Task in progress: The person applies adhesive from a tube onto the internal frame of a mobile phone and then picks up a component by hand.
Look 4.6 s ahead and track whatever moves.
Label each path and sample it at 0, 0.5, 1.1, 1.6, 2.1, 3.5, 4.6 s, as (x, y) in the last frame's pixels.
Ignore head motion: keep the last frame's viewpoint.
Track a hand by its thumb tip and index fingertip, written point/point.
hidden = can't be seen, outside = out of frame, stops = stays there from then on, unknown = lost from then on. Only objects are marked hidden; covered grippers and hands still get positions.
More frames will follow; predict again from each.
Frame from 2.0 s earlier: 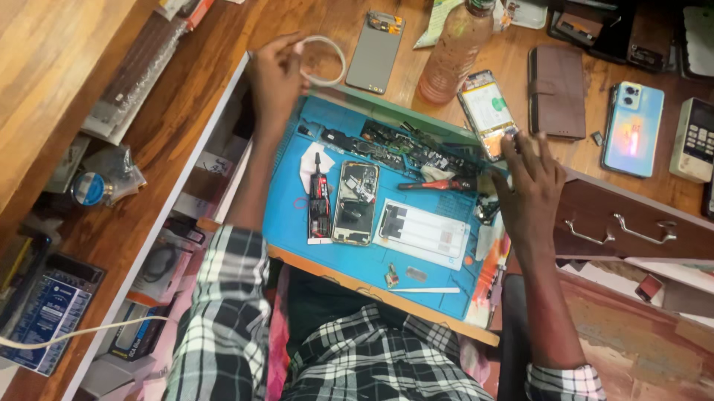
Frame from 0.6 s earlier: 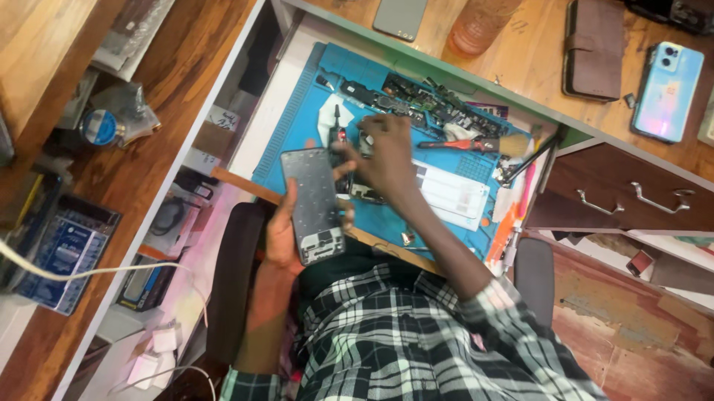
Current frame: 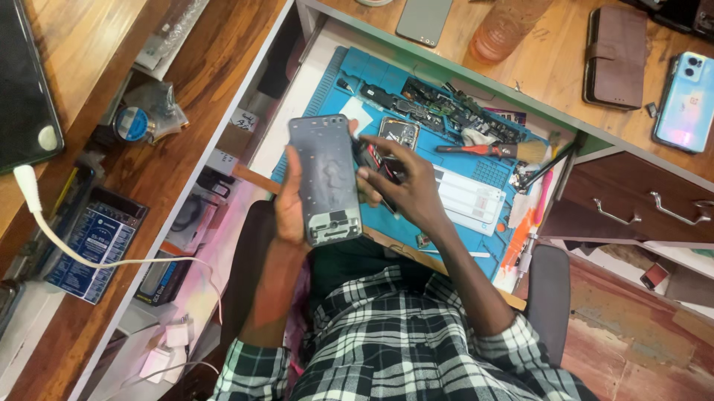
black phone frame: (325, 179) (344, 188) (344, 202) (402, 204) (434, 220) (453, 218) (449, 218)
black and red glue tube: (379, 169) (390, 196) (468, 207) (548, 192) (648, 219) (570, 226) (553, 230)
left hand: (281, 150)/(351, 129) (317, 155)/(363, 152) (323, 160)/(362, 176) (397, 184)/(419, 117) (445, 182)/(453, 131) (451, 170)/(478, 123) (447, 169)/(476, 125)
right hand: (361, 175)/(364, 138) (388, 206)/(396, 176) (453, 215)/(465, 194) (561, 200)/(538, 195) (670, 224)/(654, 202) (576, 242)/(545, 175) (558, 234)/(532, 176)

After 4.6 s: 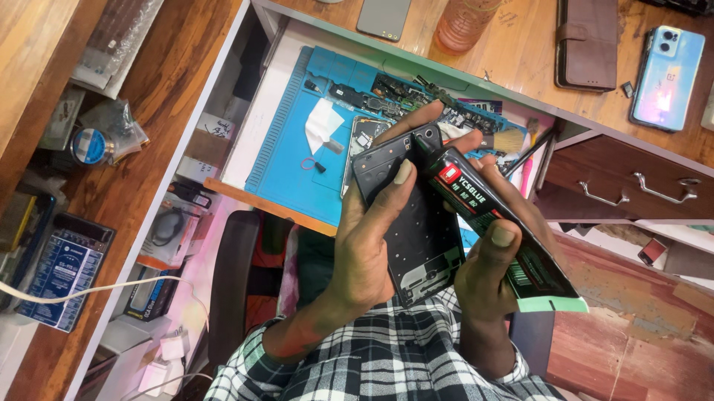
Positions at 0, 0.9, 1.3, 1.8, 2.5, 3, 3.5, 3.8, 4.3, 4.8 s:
black phone frame: (411, 214) (408, 215) (409, 216) (406, 215) (408, 216) (406, 216) (407, 215) (399, 198) (440, 212) (432, 193)
black and red glue tube: (498, 223) (500, 222) (507, 218) (505, 217) (505, 219) (502, 221) (498, 223) (532, 235) (573, 169) (490, 255)
left hand: (403, 165)/(433, 117) (401, 164)/(433, 120) (402, 165)/(431, 119) (402, 165)/(426, 116) (402, 168)/(426, 119) (401, 167)/(424, 119) (399, 167)/(426, 120) (375, 162)/(367, 90) (339, 140)/(449, 120) (390, 136)/(465, 114)
right hand: (516, 225)/(497, 165) (512, 232)/(501, 173) (524, 224)/(510, 173) (521, 226)/(507, 176) (519, 226)/(509, 179) (515, 227)/(508, 182) (512, 233)/(505, 186) (561, 248)/(534, 191) (610, 183)/(542, 142) (503, 256)/(488, 206)

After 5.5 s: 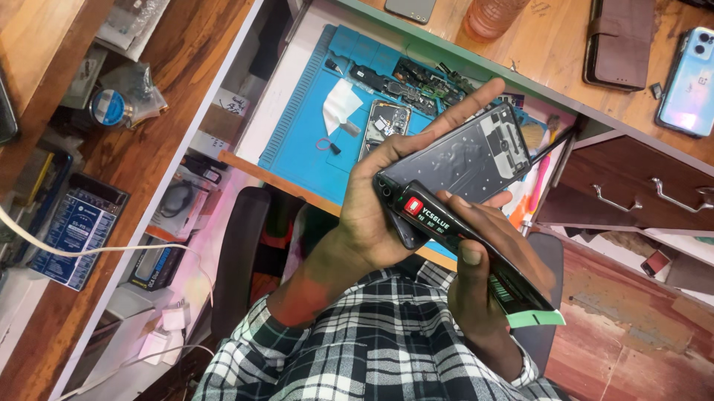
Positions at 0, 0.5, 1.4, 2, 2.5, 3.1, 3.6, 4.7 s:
black and red glue tube: (474, 247) (477, 245) (475, 245) (477, 242) (479, 242) (487, 237) (485, 236) (500, 225)
left hand: (418, 133)/(483, 98) (417, 136)/(483, 102) (418, 130)/(485, 100) (416, 132)/(481, 102) (416, 133)/(481, 100) (416, 127)/(483, 101) (411, 124)/(477, 104) (408, 132)/(472, 110)
right hand: (469, 238)/(462, 197) (477, 235)/(465, 200) (475, 230)/(463, 198) (477, 227)/(466, 196) (480, 226)/(469, 199) (487, 223)/(475, 191) (487, 223)/(477, 193) (502, 215)/(489, 188)

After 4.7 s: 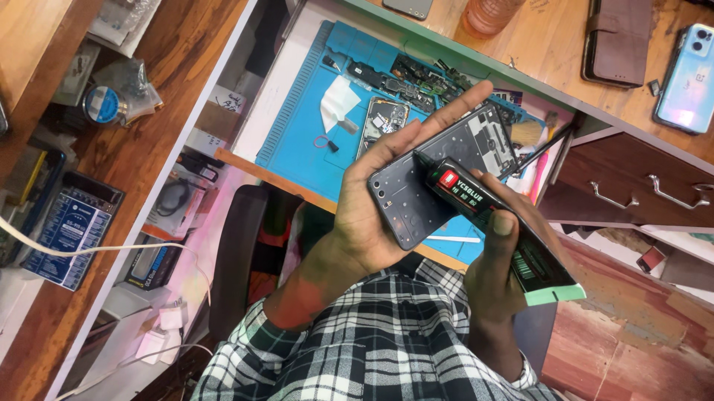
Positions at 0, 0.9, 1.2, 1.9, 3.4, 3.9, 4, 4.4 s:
black and red glue tube: (500, 224) (507, 222) (501, 226) (498, 230) (516, 217) (514, 217) (521, 210) (524, 208)
right hand: (502, 213)/(489, 186) (509, 209)/(498, 184) (505, 210)/(494, 186) (499, 218)/(491, 189) (520, 204)/(515, 179) (518, 203)/(513, 177) (529, 197)/(527, 169) (531, 194)/(523, 172)

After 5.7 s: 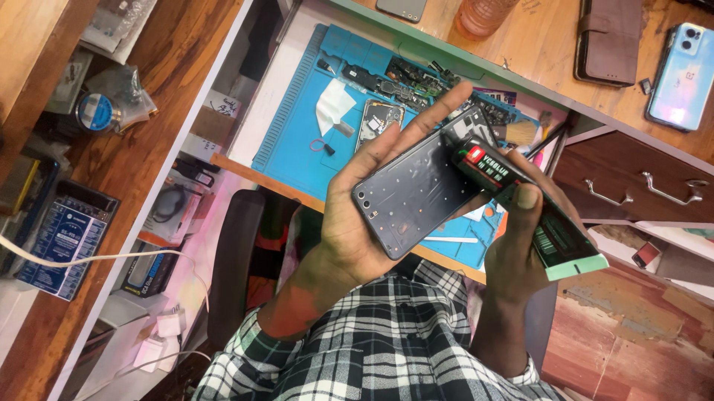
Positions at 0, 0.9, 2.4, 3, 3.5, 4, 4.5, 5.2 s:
black phone frame: (426, 180) (426, 181) (429, 181) hidden hidden (428, 183) (428, 185) (432, 194)
black and red glue tube: (524, 199) (528, 193) (532, 188) (542, 182) (543, 181) (544, 180) (554, 192) (581, 200)
right hand: (531, 186)/(526, 159) (533, 182)/(526, 160) (541, 177)/(539, 152) (549, 170)/(542, 149) (550, 170)/(544, 144) (552, 169)/(549, 146) (564, 185)/(562, 159) (620, 207)/(580, 170)

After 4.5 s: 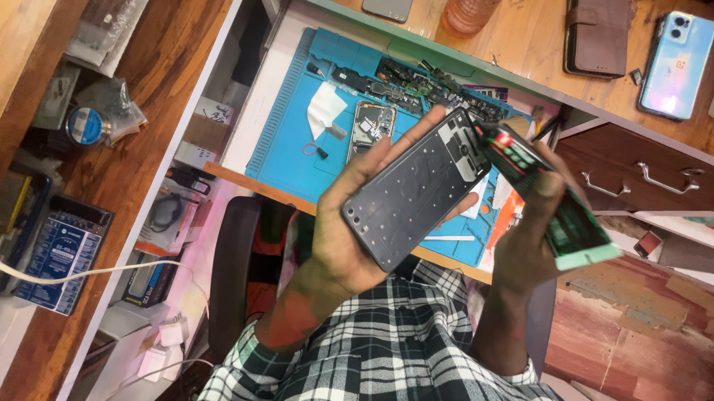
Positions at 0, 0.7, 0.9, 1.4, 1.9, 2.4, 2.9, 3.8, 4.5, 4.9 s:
black phone frame: (416, 189) (418, 200) (413, 195) (424, 204) stops
black and red glue tube: (544, 190) (572, 198) (562, 197) (531, 224) (499, 216) (490, 223) stops
left hand: (377, 139)/(442, 111) (410, 225)/(439, 124) (339, 175)/(406, 98) (369, 143)/(423, 102) (373, 154)/(439, 107) (372, 158)/(438, 111) (374, 157)/(438, 116) (373, 158)/(434, 126) (371, 157)/(432, 117) (368, 157)/(427, 123)
right hand: (553, 184)/(551, 157) (611, 203)/(569, 167) (604, 201)/(562, 160) (533, 222)/(532, 176) (500, 208)/(498, 175) (490, 211)/(491, 175) (492, 209)/(495, 172) (493, 214)/(494, 179) stops

